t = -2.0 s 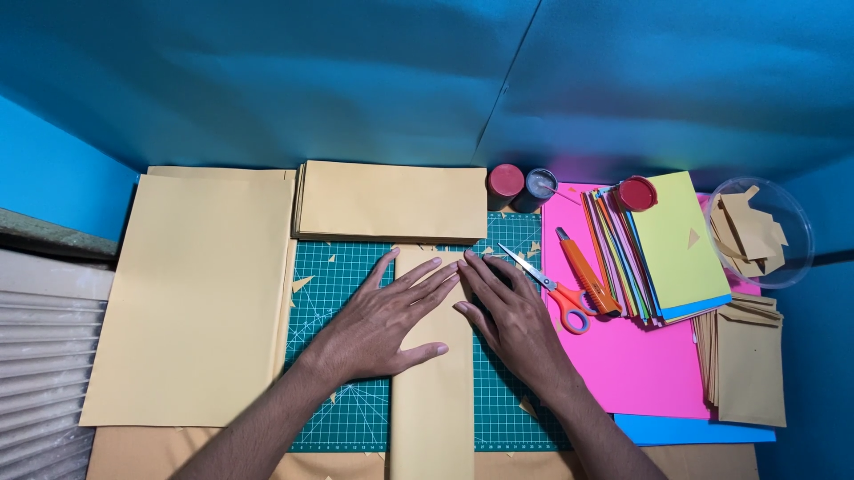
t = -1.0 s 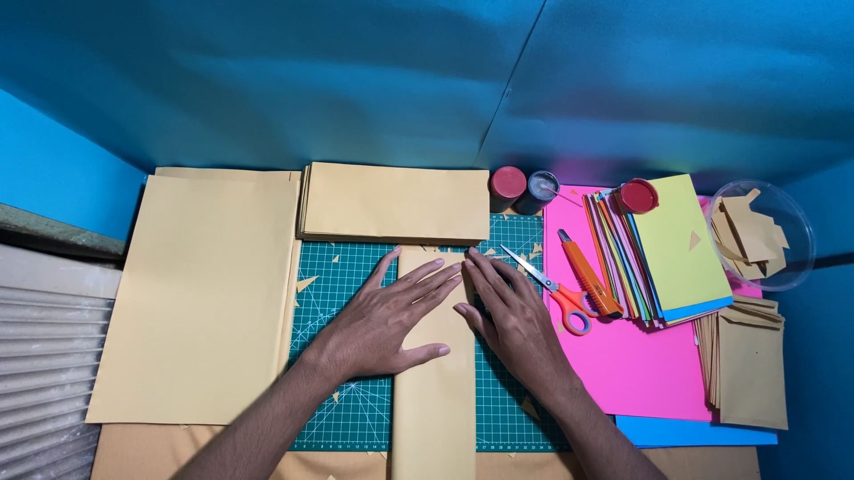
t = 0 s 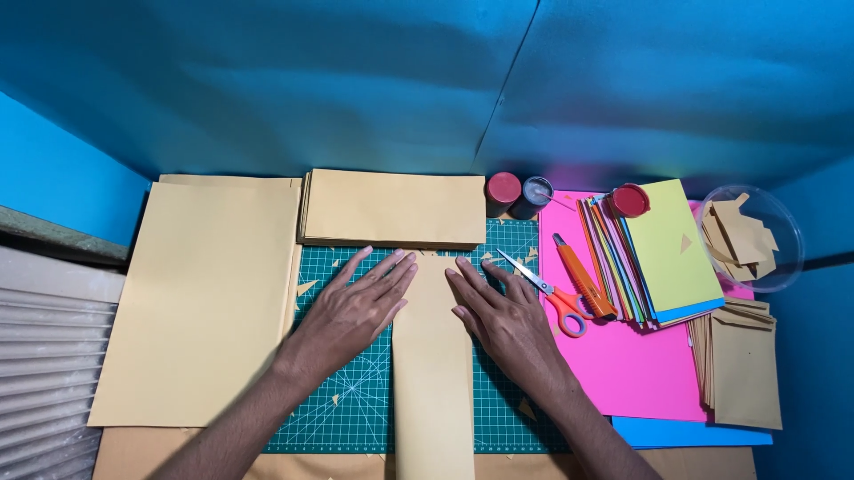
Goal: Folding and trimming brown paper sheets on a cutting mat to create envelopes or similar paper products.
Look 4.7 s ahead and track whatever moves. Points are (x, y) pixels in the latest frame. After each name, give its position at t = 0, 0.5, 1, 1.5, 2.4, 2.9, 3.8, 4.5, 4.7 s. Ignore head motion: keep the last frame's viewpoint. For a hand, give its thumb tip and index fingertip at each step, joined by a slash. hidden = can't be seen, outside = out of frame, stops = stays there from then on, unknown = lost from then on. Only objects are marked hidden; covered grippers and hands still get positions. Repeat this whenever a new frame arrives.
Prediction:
long folded brown paper sheet: (434, 376) (433, 375) (435, 377) (434, 379) (432, 378) (431, 378) (450, 382) (444, 389) (453, 389)
left hand: (403, 305)/(417, 273) (411, 333)/(415, 279) (408, 383)/(415, 306) (406, 463)/(413, 326) (413, 367)/(400, 288) (418, 326)/(377, 257) (420, 312)/(418, 296) (416, 306)/(417, 306) (428, 312)/(431, 306)
right hand: (458, 303)/(447, 272) (458, 304)/(445, 275) (460, 312)/(454, 269) (461, 313)/(454, 270) (459, 312)/(453, 270) (457, 314)/(456, 267) (491, 288)/(485, 282) (481, 295)/(491, 255) (477, 297)/(483, 279)

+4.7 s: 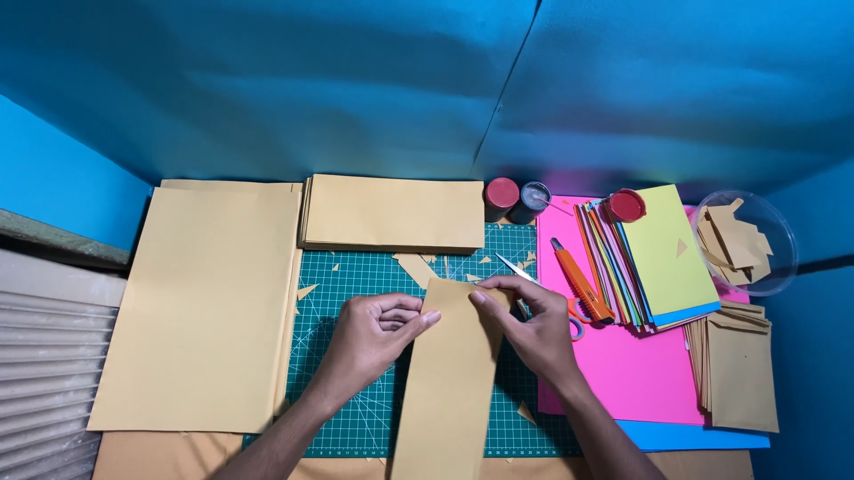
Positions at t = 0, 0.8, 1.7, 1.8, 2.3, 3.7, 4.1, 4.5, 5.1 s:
long folded brown paper sheet: (450, 392) (426, 344) (422, 339) (422, 339) (421, 340) (435, 330) (442, 284) (439, 296) (438, 310)
left hand: (426, 315)/(428, 309) (408, 308)/(408, 303) (417, 355)/(410, 299) (393, 352)/(379, 296) (342, 352)/(375, 294) (436, 314)/(433, 293) (419, 283)/(403, 278) (423, 300)/(402, 282) (427, 306)/(409, 278)
right hand: (474, 300)/(480, 282) (471, 359)/(475, 310) (454, 353)/(446, 309) (453, 352)/(446, 309) (454, 351)/(446, 309) (533, 315)/(578, 289) (456, 324)/(453, 304) (465, 317)/(468, 297) (467, 322)/(471, 289)

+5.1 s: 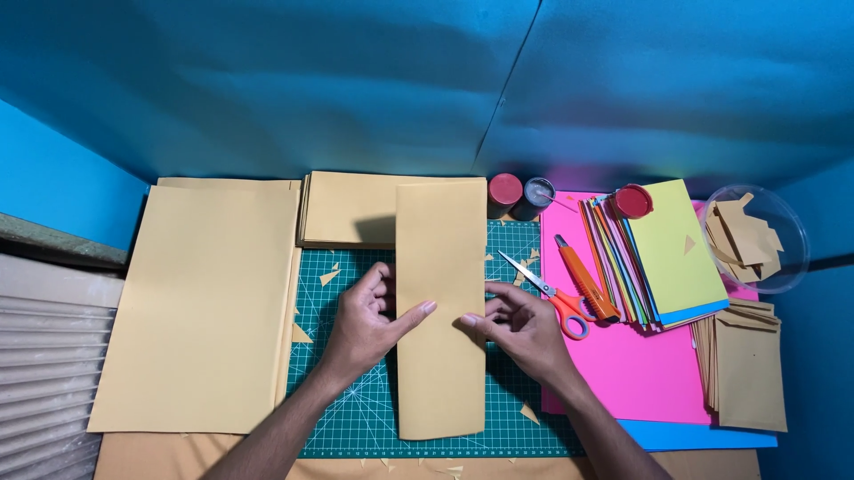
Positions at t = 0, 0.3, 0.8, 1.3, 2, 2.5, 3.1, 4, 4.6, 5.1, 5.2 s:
long folded brown paper sheet: (440, 309) (442, 338) (453, 378) (454, 382) (449, 364) (411, 299) (373, 274) (411, 325) stops
left hand: (429, 306)/(411, 277) (437, 305)/(424, 285) (449, 320)/(441, 307) (448, 321)/(441, 313) (445, 317)/(433, 306) (393, 268)/(377, 260) (353, 245)/(335, 238) (340, 339)/(301, 282) (409, 359)/(405, 303) (400, 359)/(393, 299) (398, 359)/(392, 298)
right hand: (470, 321)/(474, 287) (464, 321)/(468, 296) (484, 302)/(482, 293) (485, 302)/(483, 300) (483, 299)/(477, 292) (457, 337)/(453, 330) (471, 351)/(461, 348) (506, 310)/(519, 273) (407, 368)/(404, 313) (480, 357)/(485, 300) (486, 359)/(492, 302)

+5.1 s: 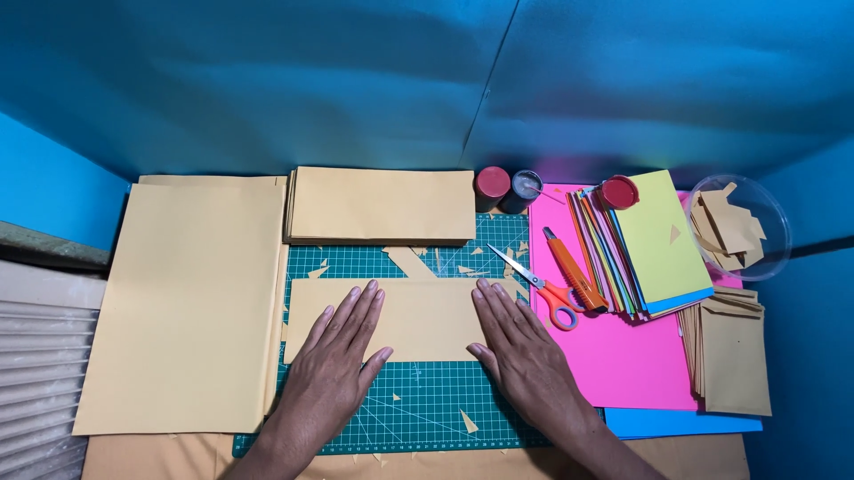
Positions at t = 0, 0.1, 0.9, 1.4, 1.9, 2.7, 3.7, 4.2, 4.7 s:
brown paper offcut strip: (410, 263) (410, 263) (410, 263) (410, 263) (394, 251) (729, 205) (693, 236) stops
left hand: (391, 354)/(383, 293) (389, 354)/(382, 293) (397, 309)/(394, 275) (409, 303)/(406, 279) (411, 315)/(410, 294) (411, 317)/(416, 295) (413, 310)/(414, 291) (403, 293)/(409, 286) (386, 301)/(399, 301)
right hand: (471, 350)/(475, 293) (477, 352)/(482, 295) (453, 306)/(446, 276) (446, 307)/(444, 280) (425, 284)/(400, 270) (733, 217)/(743, 206) (477, 292)/(471, 277) (440, 296)/(434, 285) (457, 308)/(441, 297)

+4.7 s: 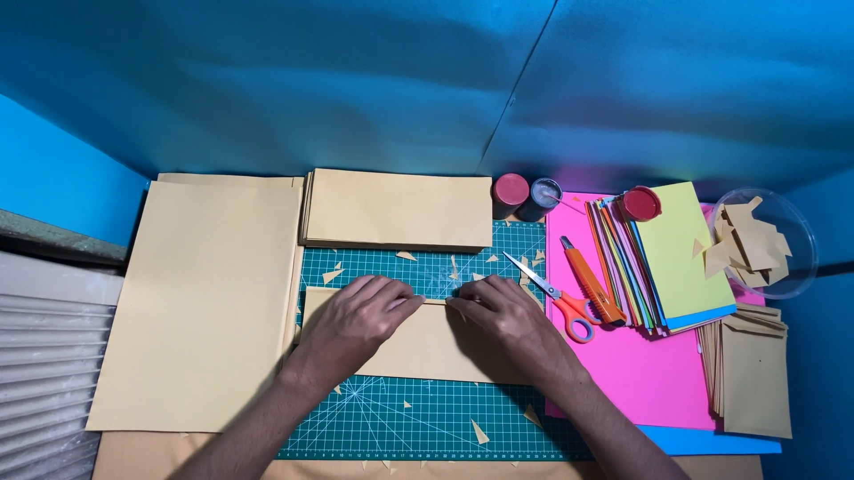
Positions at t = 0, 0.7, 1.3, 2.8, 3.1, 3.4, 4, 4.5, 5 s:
left hand: (399, 310)/(412, 310) (405, 310)/(416, 299) (425, 316)/(435, 312) (416, 320)/(432, 314) (400, 320)/(437, 299) (400, 322)/(436, 300) (374, 305)/(380, 277) (338, 305)/(370, 292) (373, 303)/(382, 298)
right hand: (470, 319)/(454, 307) (479, 307)/(466, 286) (494, 319)/(473, 310) (540, 334)/(518, 321) (543, 344)/(526, 310) (504, 362)/(495, 302) (459, 345)/(439, 292) (439, 338)/(420, 297) (445, 315)/(422, 299)

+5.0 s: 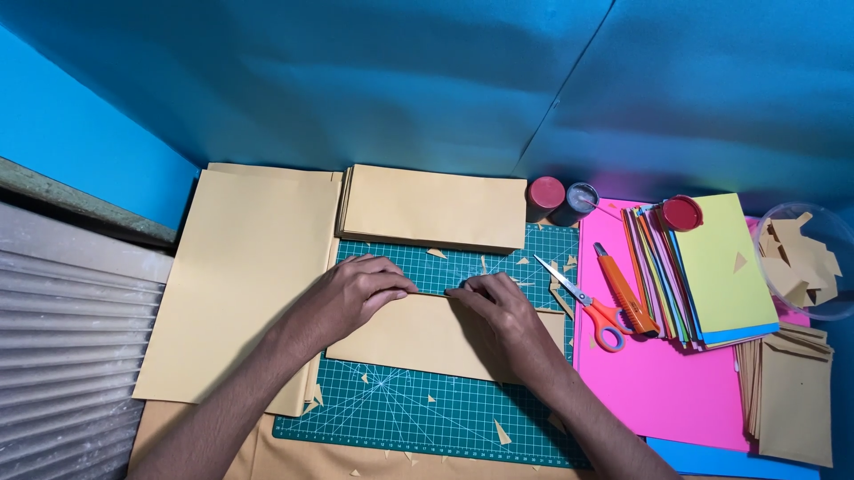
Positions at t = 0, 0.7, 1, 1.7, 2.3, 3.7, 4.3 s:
left hand: (405, 296)/(414, 292) (373, 301)/(381, 244) (355, 299)/(370, 299) (436, 343)/(431, 288) (404, 337)/(369, 278) (444, 343)/(443, 295) (463, 348)/(441, 291)
right hand: (475, 313)/(454, 295) (474, 322)/(449, 306) (475, 322)/(449, 308) (466, 339)/(451, 299) (473, 336)/(453, 298) (517, 359)/(539, 315) (519, 354)/(529, 313)

